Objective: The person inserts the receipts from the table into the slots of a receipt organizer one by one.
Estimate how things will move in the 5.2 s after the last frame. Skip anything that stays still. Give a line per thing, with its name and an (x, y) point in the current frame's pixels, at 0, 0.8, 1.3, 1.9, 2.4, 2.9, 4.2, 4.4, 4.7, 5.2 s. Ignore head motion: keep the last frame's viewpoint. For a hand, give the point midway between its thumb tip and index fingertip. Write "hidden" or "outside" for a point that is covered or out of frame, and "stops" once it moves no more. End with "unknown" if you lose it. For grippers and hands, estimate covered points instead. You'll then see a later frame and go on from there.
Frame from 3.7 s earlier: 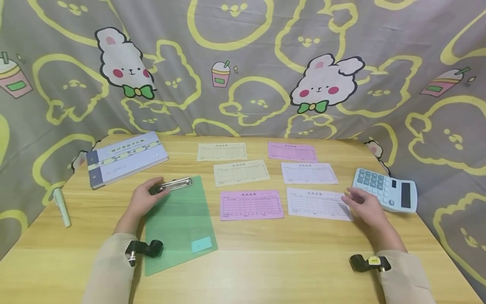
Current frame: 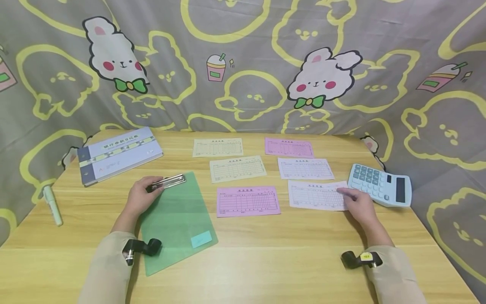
white receipt: (319, 196) (325, 192) (287, 161) (213, 161) (183, 175) (167, 193) (172, 206) (171, 207) (172, 205) (169, 200)
right hand: (346, 193) (348, 185) (312, 151) (239, 155) (206, 169) (191, 182) (189, 188) stops

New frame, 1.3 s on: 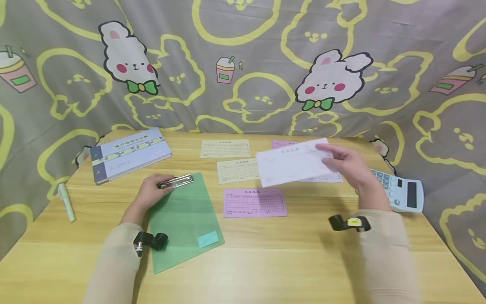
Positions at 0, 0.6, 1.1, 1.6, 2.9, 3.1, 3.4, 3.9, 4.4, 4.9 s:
white receipt: (295, 163) (221, 162) (191, 175) (175, 193) (179, 206) (179, 206) (179, 205) (177, 200) (176, 200) (177, 194)
right hand: (321, 153) (247, 156) (214, 169) (199, 182) (197, 188) (197, 188) (198, 191) (197, 187) stops

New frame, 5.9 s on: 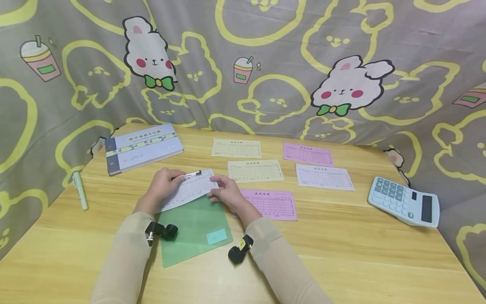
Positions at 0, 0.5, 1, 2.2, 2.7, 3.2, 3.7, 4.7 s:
white receipt: (190, 189) (190, 190) (192, 190) (200, 193) stops
right hand: (209, 186) (209, 187) (209, 187) (282, 183) (293, 191) (291, 196) (289, 199) (289, 200)

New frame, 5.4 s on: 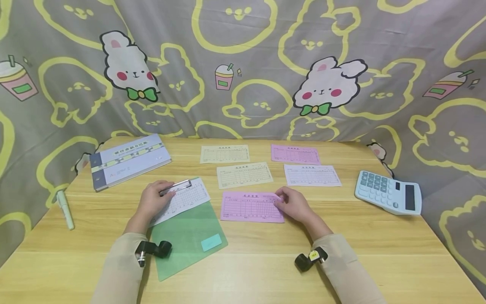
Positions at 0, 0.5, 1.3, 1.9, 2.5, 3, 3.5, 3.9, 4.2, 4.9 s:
pink receipt: (252, 207) (256, 205) (260, 200) (259, 189) (233, 176) (200, 183) (179, 197) (176, 204) (177, 208) (179, 212)
right hand: (276, 200) (277, 195) (281, 196) (282, 186) (257, 174) (227, 178) (206, 189) (202, 193) stops

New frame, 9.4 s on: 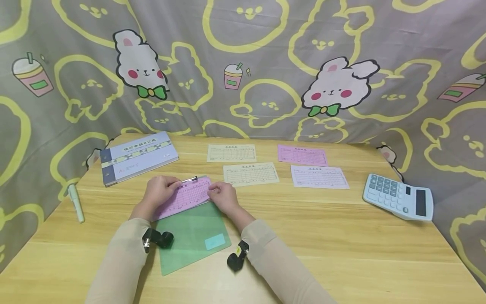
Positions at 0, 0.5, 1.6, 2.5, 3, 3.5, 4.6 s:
right hand: (207, 192) (208, 192) (237, 173) (327, 143) (340, 159) (337, 172) (334, 171)

